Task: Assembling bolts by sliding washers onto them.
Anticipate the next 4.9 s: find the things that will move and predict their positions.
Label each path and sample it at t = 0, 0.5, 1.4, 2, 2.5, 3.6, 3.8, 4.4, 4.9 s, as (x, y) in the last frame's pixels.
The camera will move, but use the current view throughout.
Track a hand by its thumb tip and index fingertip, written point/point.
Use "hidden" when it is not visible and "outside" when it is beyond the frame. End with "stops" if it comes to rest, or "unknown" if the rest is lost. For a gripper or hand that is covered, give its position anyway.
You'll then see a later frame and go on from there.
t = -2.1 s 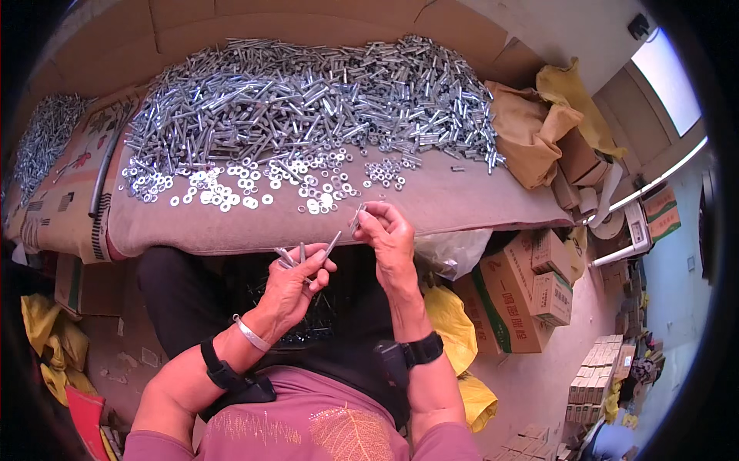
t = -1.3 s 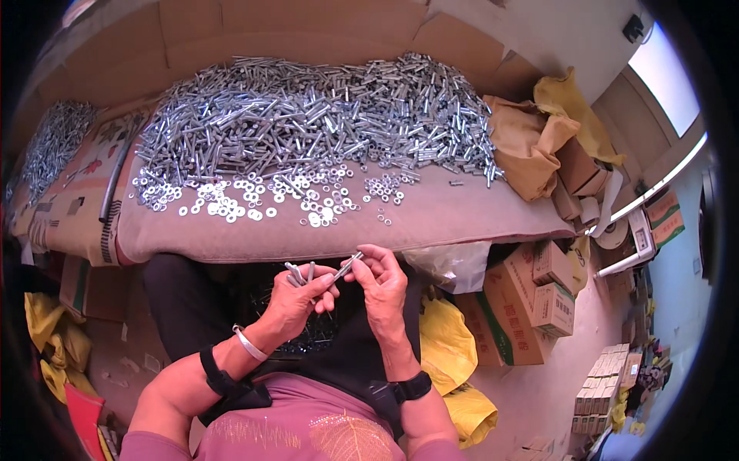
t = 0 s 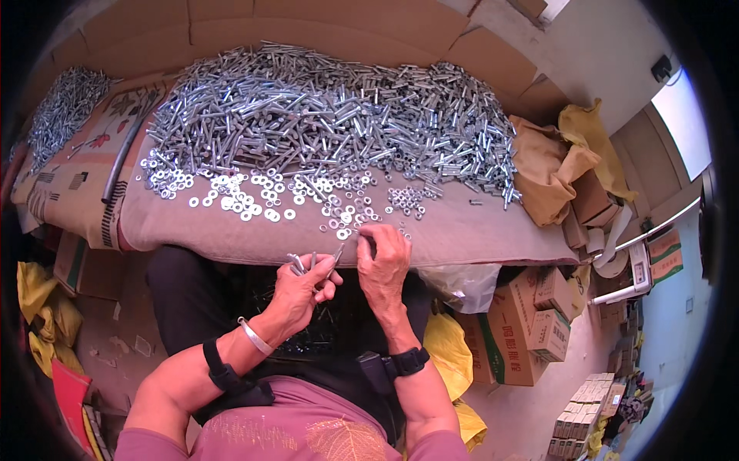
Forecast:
bunch of steel bolts: (307, 264) (338, 258) (334, 258) (341, 257) (340, 252) (347, 256) (351, 253) (350, 261) (328, 284)
metal bolt sleeve: (335, 258) (367, 251) (363, 258) (367, 265) (367, 256) (376, 254) (379, 252) (381, 263) (354, 279)
flat steel washer: (357, 235) (376, 240) (369, 243) (372, 251) (377, 240) (383, 247) (384, 245) (387, 254) (360, 278)
small hex nut: hidden hidden hidden hidden hidden hidden (419, 212) (391, 249) (365, 275)
left hand: (328, 259)/(333, 262) (360, 254)/(364, 258) (357, 255)/(361, 258) (365, 255)/(368, 261) (364, 251)/(366, 254) (371, 255)/(372, 258) (373, 251)/(374, 255) (376, 262)/(376, 266) (352, 284)/(352, 284)
right hand: (367, 238)/(366, 232) (385, 247)/(388, 241) (374, 246)/(380, 243) (382, 249)/(385, 239) (406, 227)/(409, 225) (407, 241)/(406, 237) (418, 221)/(420, 217) (397, 252)/(398, 249) (370, 269)/(369, 266)

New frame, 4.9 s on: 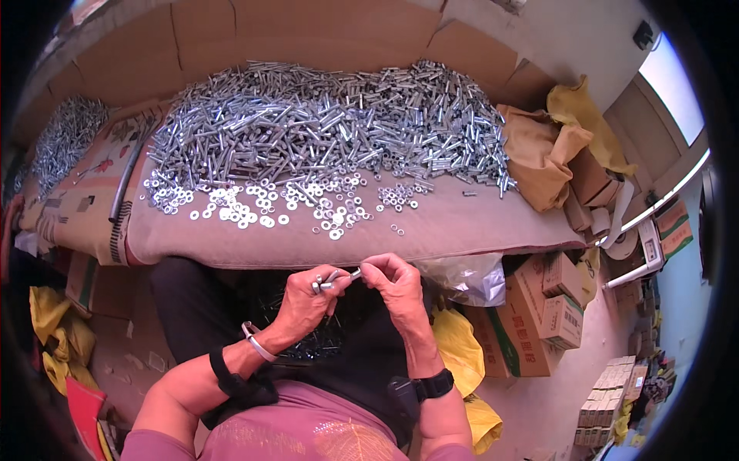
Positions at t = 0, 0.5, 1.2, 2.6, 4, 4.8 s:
bunch of steel bolts: (324, 282) (297, 268) (284, 274) (288, 265) (321, 288) (299, 293)
metal bolt sleeve: (350, 277) (321, 261) hidden hidden hidden hidden
metal bolt sleeve: hidden hidden hidden hidden (382, 296) (358, 294)
flat steel washer: (356, 274) (329, 256) hidden hidden hidden hidden
small hex nut: (360, 272) (334, 253) hidden hidden hidden hidden
left hand: (348, 281)/(348, 282) (320, 263)/(323, 261) (307, 266)/(319, 266) (312, 257)/(318, 258) (351, 296)/(356, 295) (328, 298)/(333, 299)
right hand: (365, 266)/(364, 263) (336, 270)/(322, 262) (323, 253)/(323, 250) (356, 159)/(364, 157) (387, 292)/(385, 291) (365, 285)/(365, 285)

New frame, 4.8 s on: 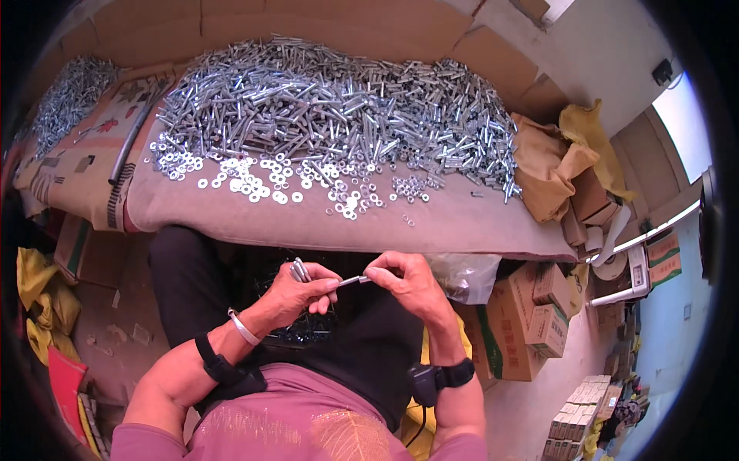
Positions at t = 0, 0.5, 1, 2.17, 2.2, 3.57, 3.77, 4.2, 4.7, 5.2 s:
bunch of steel bolts: (305, 273) (304, 271) (301, 270) (305, 227) (307, 227) (289, 223) (289, 225) (309, 244) (314, 260) (300, 248)
metal bolt sleeve: (365, 279) (363, 273) (341, 278) (339, 222) (342, 224) (322, 216) (323, 216) (347, 245) (343, 253) (335, 242)
flat steel washer: hidden hidden hidden (349, 205) (352, 207) (329, 202) (329, 203) (354, 232) (349, 249) (342, 236)
small hex nut: hidden hidden hidden hidden hidden hidden (339, 179) (357, 224) (354, 246) (347, 233)
left hand: (335, 280)/(338, 282) (333, 281)/(335, 282) (332, 275)/(334, 280) (332, 222)/(335, 226) (336, 222)/(339, 225) (313, 211)/(317, 217) (317, 214)/(322, 219) (337, 241)/(344, 249) (340, 256)/(341, 258) (328, 247)/(330, 250)
right hand: (373, 270)/(372, 271) (369, 267)/(368, 270) (349, 263)/(347, 261) (355, 202)/(358, 201) (358, 204)/(361, 204) (340, 174)/(343, 173) (344, 180)/(347, 178) (364, 227)/(363, 221) (357, 239)/(355, 238) (353, 233)/(344, 229)

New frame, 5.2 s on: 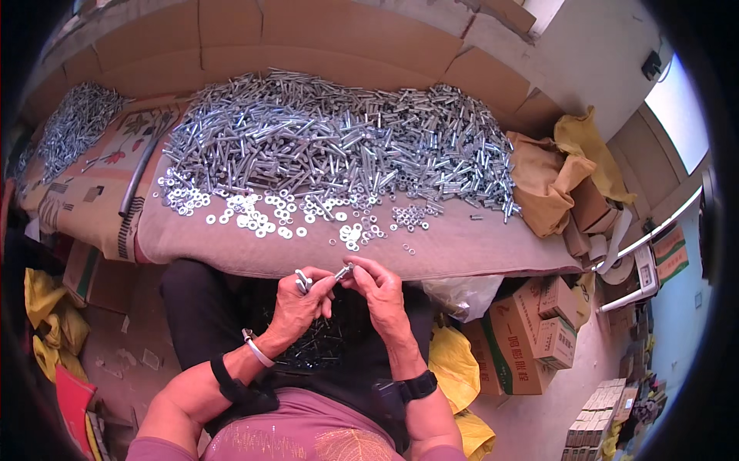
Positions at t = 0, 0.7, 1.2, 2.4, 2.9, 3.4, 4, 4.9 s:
bunch of steel bolts: (306, 282) (312, 283) (314, 297) (316, 275) (338, 287) (339, 292) (339, 298) (313, 289)
metal bolt sleeve: hidden hidden hidden (414, 197) (406, 277) (405, 287) (403, 291) (348, 286)
left hand: (332, 280)/(334, 283) (331, 282)/(334, 282) (339, 308)/(342, 315) (341, 272)/(345, 273) (367, 291)/(369, 290) (369, 296)/(372, 294) (369, 302)/(371, 302) (341, 282)/(349, 285)
right hand: (356, 267)/(347, 262) (341, 293)/(341, 280) (329, 293)/(323, 291) (416, 199)/(418, 193) (420, 278)/(415, 271) (419, 286)/(412, 277) (416, 287)/(409, 280) (379, 259)/(379, 251)

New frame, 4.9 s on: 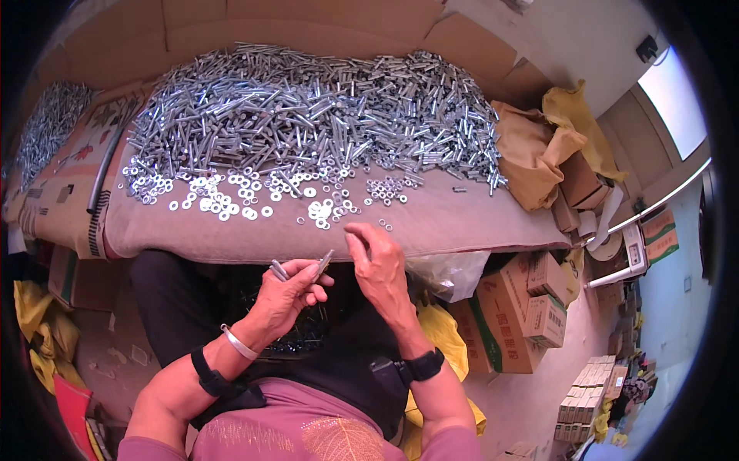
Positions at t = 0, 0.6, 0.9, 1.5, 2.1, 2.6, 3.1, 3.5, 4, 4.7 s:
bunch of steel bolts: (284, 272) (297, 260) (311, 265) (278, 260) (301, 261) (281, 249) (288, 251) (297, 265) (297, 276) (285, 271)
metal bolt sleeve: (321, 267) (335, 255) (346, 262) (313, 256) (339, 255) (318, 242) (329, 241) (338, 264) (327, 271) (321, 263)
flat steel washer: hidden (357, 230) (353, 248) (321, 240) (344, 246) (323, 232) (335, 232) (345, 254) (333, 267) (333, 263)
small hex nut: hidden hidden hidden hidden hidden hidden (342, 223) (348, 247) (338, 263) (328, 252)
left hand: (313, 264)/(322, 266) (329, 253)/(332, 259) (342, 261)/(346, 265) (307, 249)/(313, 255) (334, 256)/(338, 258) (311, 239)/(317, 244) (321, 243)/(326, 248) (327, 263)/(332, 273) (323, 274)/(327, 275) (314, 268)/(318, 271)
right hand: (353, 237)/(352, 228) (365, 232)/(366, 228) (363, 251)/(364, 245) (340, 222)/(344, 217) (355, 245)/(357, 240) (352, 203)/(354, 198) (349, 226)/(351, 224) (353, 252)/(352, 246) (345, 260)/(343, 255) (333, 242)/(330, 254)

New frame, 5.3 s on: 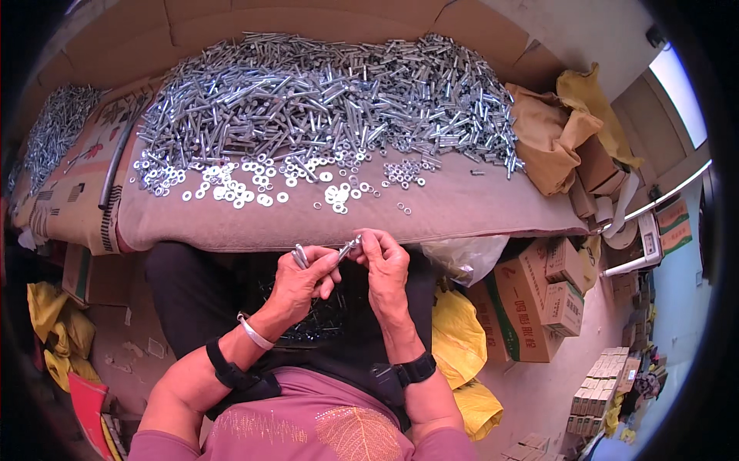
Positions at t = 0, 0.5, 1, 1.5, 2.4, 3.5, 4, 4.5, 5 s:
bunch of steel bolts: (303, 257) (303, 260) (308, 268) (298, 260) (290, 253) (299, 251) (331, 274) stops
metal bolt sleeve: (344, 251) (342, 256) (338, 257) (321, 245) hidden hidden hidden hidden hidden
flat steel washer: (351, 244) (349, 244) (344, 253) (328, 239) hidden hidden hidden hidden hidden
small hex nut: (357, 240) (353, 237) (348, 249) (333, 235) hidden hidden hidden hidden hidden
left hand: (334, 255)/(338, 258) (332, 256)/(341, 261) (331, 262)/(336, 261) (319, 251)/(322, 247) (318, 246)/(325, 245) (326, 249)/(330, 241) (354, 278)/(361, 271) stops
right hand: (365, 234)/(354, 234) (361, 236)/(355, 234) (354, 245)/(351, 241) (330, 252)/(323, 240) (339, 210)/(337, 206) (388, 196)/(386, 191) (400, 266)/(394, 261) (402, 261)/(393, 258) (401, 252)/(394, 246)

